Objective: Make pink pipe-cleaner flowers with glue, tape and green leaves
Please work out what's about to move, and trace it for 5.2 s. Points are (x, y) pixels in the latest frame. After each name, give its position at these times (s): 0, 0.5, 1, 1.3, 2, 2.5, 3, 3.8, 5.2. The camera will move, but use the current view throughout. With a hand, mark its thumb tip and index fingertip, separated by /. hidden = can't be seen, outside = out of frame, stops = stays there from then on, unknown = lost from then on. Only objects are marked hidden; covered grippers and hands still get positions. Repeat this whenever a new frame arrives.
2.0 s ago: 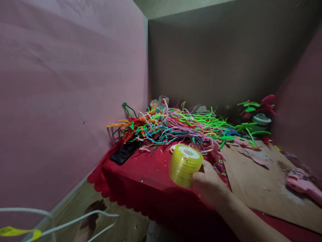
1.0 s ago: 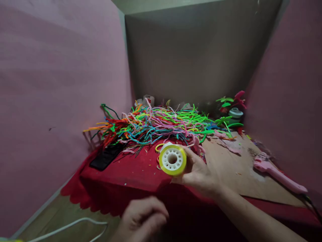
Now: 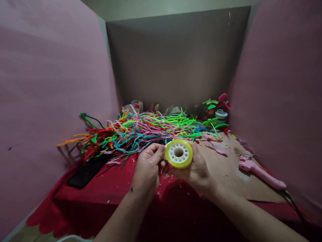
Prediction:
wrapped pack of yellow tape rolls: (179, 155) (182, 158) (182, 160) (182, 164) (178, 171) (178, 170) (178, 169) (179, 173) (180, 160)
left hand: (168, 145)/(163, 153) (167, 151)/(162, 160) (168, 151)/(170, 144) (172, 160)/(179, 161) (164, 168)/(167, 168) (164, 164)/(166, 168) (163, 161)/(164, 166) (145, 151)/(150, 153) (171, 150)/(170, 157)
right hand: (171, 172)/(178, 143) (182, 167)/(170, 153) unknown

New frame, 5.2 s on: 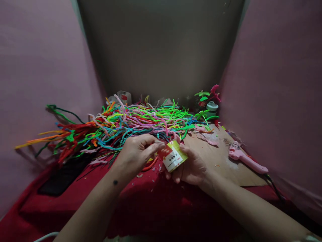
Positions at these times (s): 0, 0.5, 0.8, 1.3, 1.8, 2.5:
wrapped pack of yellow tape rolls: (174, 156) (175, 161) (176, 163) (180, 159) (179, 159) (172, 160)
left hand: (164, 146)/(163, 153) (168, 143)/(165, 151) (171, 144)/(166, 152) (143, 132)/(145, 134) (167, 150)/(167, 152) (154, 140)/(153, 145)
right hand: (180, 146)/(163, 154) (182, 149)/(163, 162) (183, 150)/(164, 167) (187, 146)/(167, 167) (185, 144)/(164, 158) (181, 153)/(169, 148)

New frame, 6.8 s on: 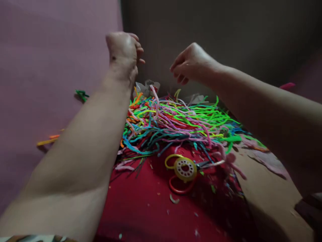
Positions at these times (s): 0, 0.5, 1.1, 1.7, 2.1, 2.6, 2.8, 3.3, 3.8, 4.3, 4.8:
single yellow tape roll with white core: (185, 169) (190, 163) (196, 157) (205, 170) (204, 168) (198, 153) (199, 153) (207, 165) (227, 153) (202, 168) (208, 162)
scissors with red and yellow handles: (190, 175) (190, 175) (190, 175) (190, 175) (190, 175) (190, 175) (190, 175) (190, 175) (186, 170) (182, 166) (162, 147)
right hand: (175, 74)/(171, 77) (225, 165)/(215, 164) (231, 181)/(222, 155) (246, 179)/(235, 177) (240, 175)/(230, 167) (259, 170)/(239, 165) (260, 184)/(249, 172) (253, 185)/(250, 188) (270, 158)/(267, 158) (228, 178)/(221, 179) (238, 173)/(235, 175)

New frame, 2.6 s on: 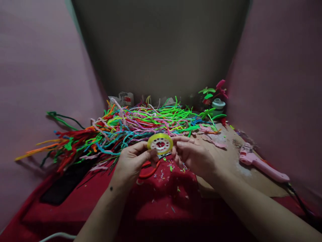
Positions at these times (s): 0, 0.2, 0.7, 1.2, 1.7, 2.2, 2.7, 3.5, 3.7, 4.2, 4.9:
single yellow tape roll with white core: (160, 145) (161, 144) (167, 152) (180, 139) (169, 156) (171, 150) (174, 140) (173, 142) stops
scissors with red and yellow handles: (154, 164) (154, 164) (154, 164) (154, 161) (154, 159) (129, 145) (158, 172) stops
left hand: (157, 151)/(158, 151) (162, 151)/(162, 149) (164, 145)/(165, 146) unknown
right hand: (176, 142)/(168, 143) (172, 150)/(169, 145) (173, 153)/(171, 155) (182, 133)/(183, 134) (169, 155)/(165, 157) (169, 149)/(169, 150) (175, 142)/(171, 136) (175, 145)/(170, 138) (174, 145)/(169, 138) (173, 145)/(168, 140) (171, 148)/(167, 143)

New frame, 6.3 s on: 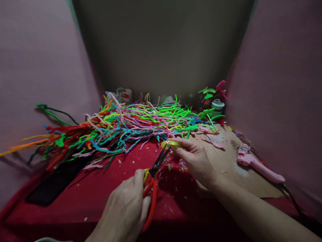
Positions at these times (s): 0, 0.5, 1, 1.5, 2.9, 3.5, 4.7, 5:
single yellow tape roll with white core: (171, 145) (170, 145) (170, 145) (170, 146) (170, 146) (169, 148) (168, 164) (166, 163)
scissors with red and yellow handles: (152, 174) (152, 175) (152, 175) (152, 175) (152, 175) (144, 163) (151, 143) (152, 143)
left hand: (143, 190)/(145, 189) (142, 191)/(145, 189) (142, 191)/(145, 190) (143, 191)/(146, 190) (143, 191)/(146, 190) (145, 176)/(144, 170) (165, 160)/(154, 153) (164, 158)/(154, 151)
right hand: (171, 146)/(167, 142) (170, 148)/(166, 143) (170, 148)/(166, 143) (170, 148)/(166, 143) (170, 148)/(166, 143) (168, 150)/(164, 146) (165, 161)/(162, 158) (164, 159)/(165, 160)

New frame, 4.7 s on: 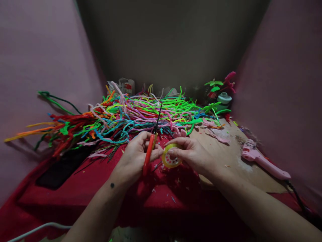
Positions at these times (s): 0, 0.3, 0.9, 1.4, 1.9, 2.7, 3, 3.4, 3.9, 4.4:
single yellow tape roll with white core: (172, 156) (170, 154) (188, 118) (199, 118) (206, 117) stops
scissors with red and yellow handles: (154, 134) (156, 134) (168, 98) (176, 118) (180, 126) (184, 135) stops
left hand: (169, 151)/(157, 144) (168, 149)/(158, 142) (181, 114)/(168, 112) (184, 131)/(178, 124) (177, 135)/(174, 121) (175, 143)/(184, 129) (175, 144)/(184, 129) (176, 144)/(183, 128) (175, 144)/(184, 129) (182, 147)/(188, 133)
right hand: (168, 152)/(165, 149) (168, 151)/(169, 152) (194, 121)/(187, 114) (197, 129)/(198, 115) (212, 117)/(208, 114) (216, 116)/(213, 111) (215, 116)/(213, 111) (215, 116)/(211, 112) (214, 117)/(212, 112) (211, 119)/(210, 112)

